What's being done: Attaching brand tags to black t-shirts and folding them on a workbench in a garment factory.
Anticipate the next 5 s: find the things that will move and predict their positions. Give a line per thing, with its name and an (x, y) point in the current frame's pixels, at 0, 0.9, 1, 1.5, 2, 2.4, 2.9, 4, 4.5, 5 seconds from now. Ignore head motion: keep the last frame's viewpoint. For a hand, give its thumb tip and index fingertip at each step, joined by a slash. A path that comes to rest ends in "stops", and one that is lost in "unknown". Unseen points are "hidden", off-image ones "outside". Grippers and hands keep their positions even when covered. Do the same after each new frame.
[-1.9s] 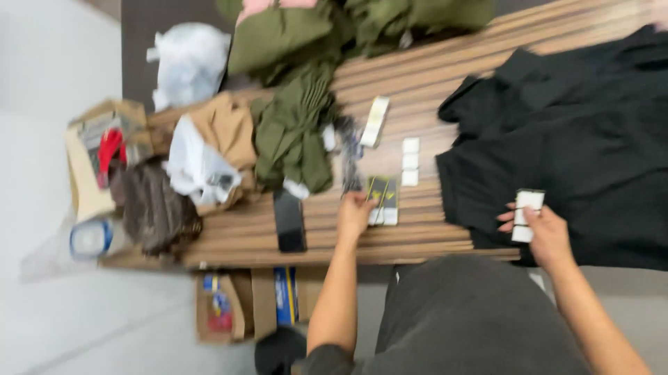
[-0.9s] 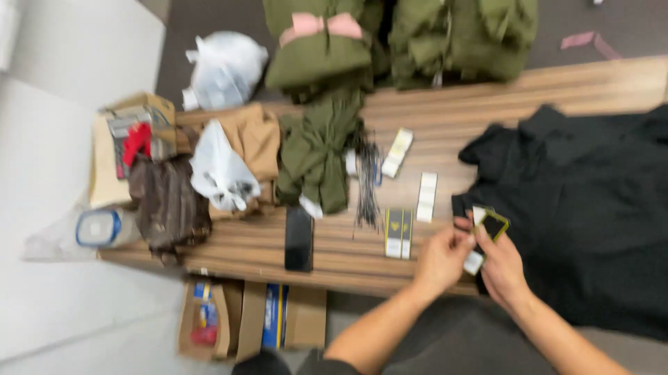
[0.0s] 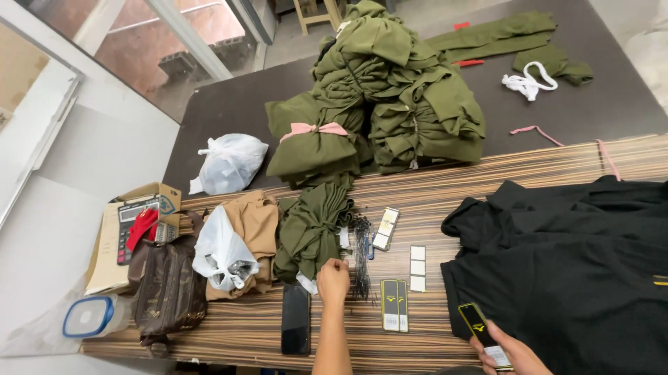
black and yellow brand hang tag: (482, 334) (500, 323) (498, 321) (492, 311) (512, 311) (532, 321) (585, 312) (593, 333) (566, 361) outside
tag card with white labels: hidden (518, 311) (517, 308) (508, 307) (532, 312) (552, 322) (620, 298) hidden hidden hidden
thin black tag string: (348, 264) (336, 266) (347, 261) (468, 302) (474, 303) (506, 309) (541, 279) (623, 310) (596, 321) (599, 355)
left hand: (345, 259)/(344, 271) (321, 258)/(328, 265) (330, 256)/(344, 259) (452, 281)/(467, 300) (472, 286)/(479, 298) (503, 317)/(508, 309) (533, 281)/(537, 279) (604, 310)/(620, 311) (593, 339)/(613, 322) (596, 374)/(616, 361)
right hand: (487, 320)/(473, 339) (501, 311)/(488, 307) (499, 307)/(488, 301) (472, 313)/(472, 303) (493, 305)/(488, 309) (513, 312)/(505, 317) (610, 303)/(569, 288) (578, 334)/(562, 341) (579, 343)/(561, 314) (589, 355)/(572, 343)

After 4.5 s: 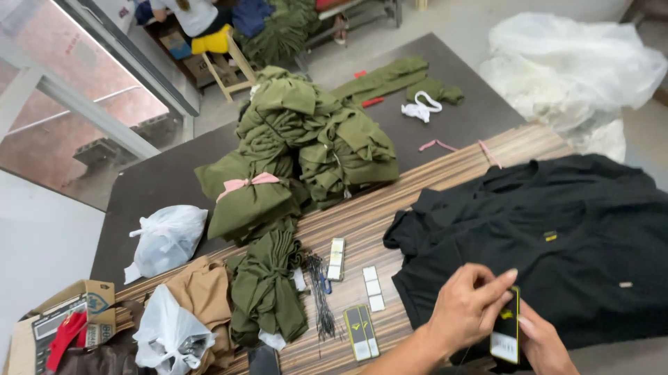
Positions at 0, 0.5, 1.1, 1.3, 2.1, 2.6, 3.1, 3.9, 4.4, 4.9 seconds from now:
black and yellow brand hang tag: (506, 325) (515, 352) (535, 343) (542, 325) (580, 297) (564, 292) (567, 295) (566, 287) stops
thin black tag string: (515, 281) (529, 311) (537, 308) (538, 289) (562, 267) (557, 263) (549, 264) (548, 247) stops
left hand: (509, 293)/(516, 274) (528, 327)/(536, 308) (537, 324)/(539, 317) (532, 304)/(533, 297) (561, 276)/(550, 273) (554, 273)/(539, 269) (543, 277)/(534, 273) (538, 243)/(525, 239) (533, 244)/(524, 239) (533, 244)/(522, 237)
right hand: (515, 307)/(496, 288) (527, 316)/(512, 310) (543, 304)/(526, 298) (549, 291)/(533, 283) (575, 258)/(567, 261) (569, 246)/(563, 243) (556, 276)/(553, 242) (556, 233)/(548, 236) (544, 236)/(549, 236) (548, 236)/(549, 236)

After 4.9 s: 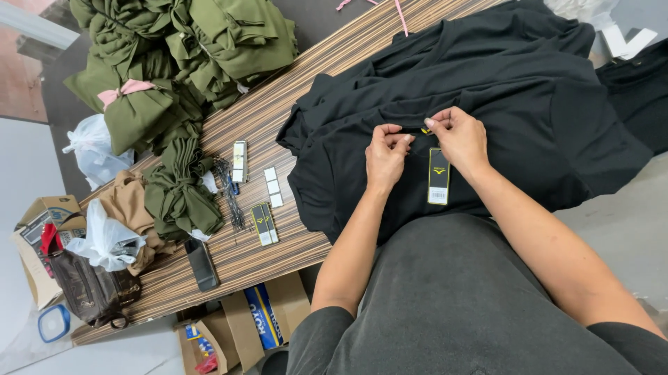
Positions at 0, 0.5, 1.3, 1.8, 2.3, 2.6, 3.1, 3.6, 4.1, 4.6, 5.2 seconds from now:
thin black tag string: (422, 138) (423, 136) (422, 128) (425, 133) (424, 131) (433, 130) (433, 124) (440, 132) stops
left hand: (406, 138)/(399, 129) (414, 144)/(402, 131) (422, 141)/(415, 126) (423, 149)/(415, 135) (418, 133)/(416, 126) (434, 121)/(434, 117) (437, 118)/(433, 114) (447, 127)/(446, 128) (444, 128)/(445, 129) (434, 124)/(432, 129) (435, 131)/(434, 132)
right hand: (431, 124)/(435, 123) (431, 123)/(433, 123) (428, 127)/(433, 123) (429, 131)/(435, 117) (430, 132)/(441, 110) (430, 133)/(445, 102) (438, 129)/(435, 105) (439, 143)/(447, 96) (441, 136)/(452, 93) (442, 134)/(451, 99) (445, 134)/(454, 101)

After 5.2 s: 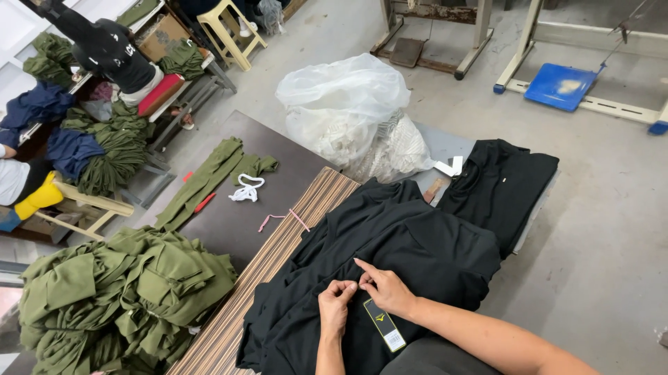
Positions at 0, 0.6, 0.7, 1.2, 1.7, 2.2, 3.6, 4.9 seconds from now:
black and yellow brand hang tag: (384, 325) (384, 326) (384, 326) (383, 324) (383, 324) (383, 324) (371, 325) (497, 221)
black t-shirt: (381, 297) (381, 297) (381, 297) (381, 297) (381, 297) (385, 324) (377, 318) (537, 279)
left hand: (356, 284)/(356, 285) (359, 285)/(359, 285) (360, 285)/(359, 285) (338, 317)/(328, 307) outside outside outside (380, 351)/(351, 346)
right hand: (363, 283)/(354, 258) (364, 286)/(355, 255) (364, 286)/(355, 256) (387, 285)/(387, 261) (480, 276)/(500, 268) (503, 286)/(505, 286) (504, 309)/(501, 304) (624, 45)/(599, 49)

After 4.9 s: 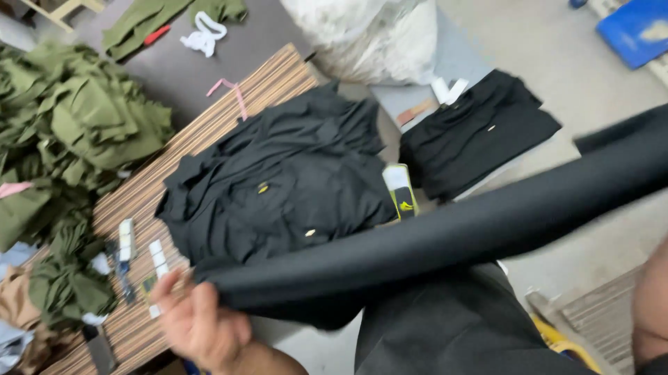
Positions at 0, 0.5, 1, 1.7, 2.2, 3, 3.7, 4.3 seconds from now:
black and yellow brand hang tag: (401, 194) hidden hidden (431, 101) stops
black t-shirt: (428, 245) (523, 83) (487, 130) stops
black t-shirt: (287, 214) (287, 214) (287, 214) (287, 214) (289, 212) (310, 206) (276, 187) (279, 187)
left hand: (203, 283)/(177, 272) (365, 79)/(354, 73) (436, 194)/(422, 191) (405, 255)/(407, 252) (247, 312)/(249, 303) (183, 263)/(181, 266) (195, 238)/(183, 237) (205, 237)/(190, 233)

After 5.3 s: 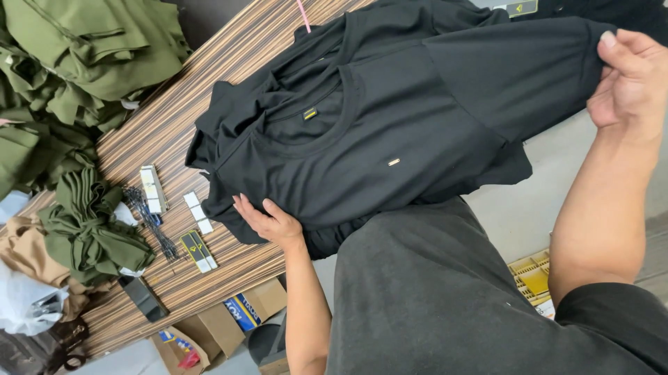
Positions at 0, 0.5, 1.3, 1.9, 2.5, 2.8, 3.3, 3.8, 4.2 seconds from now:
black t-shirt: (376, 141) (371, 144) (358, 156) stops

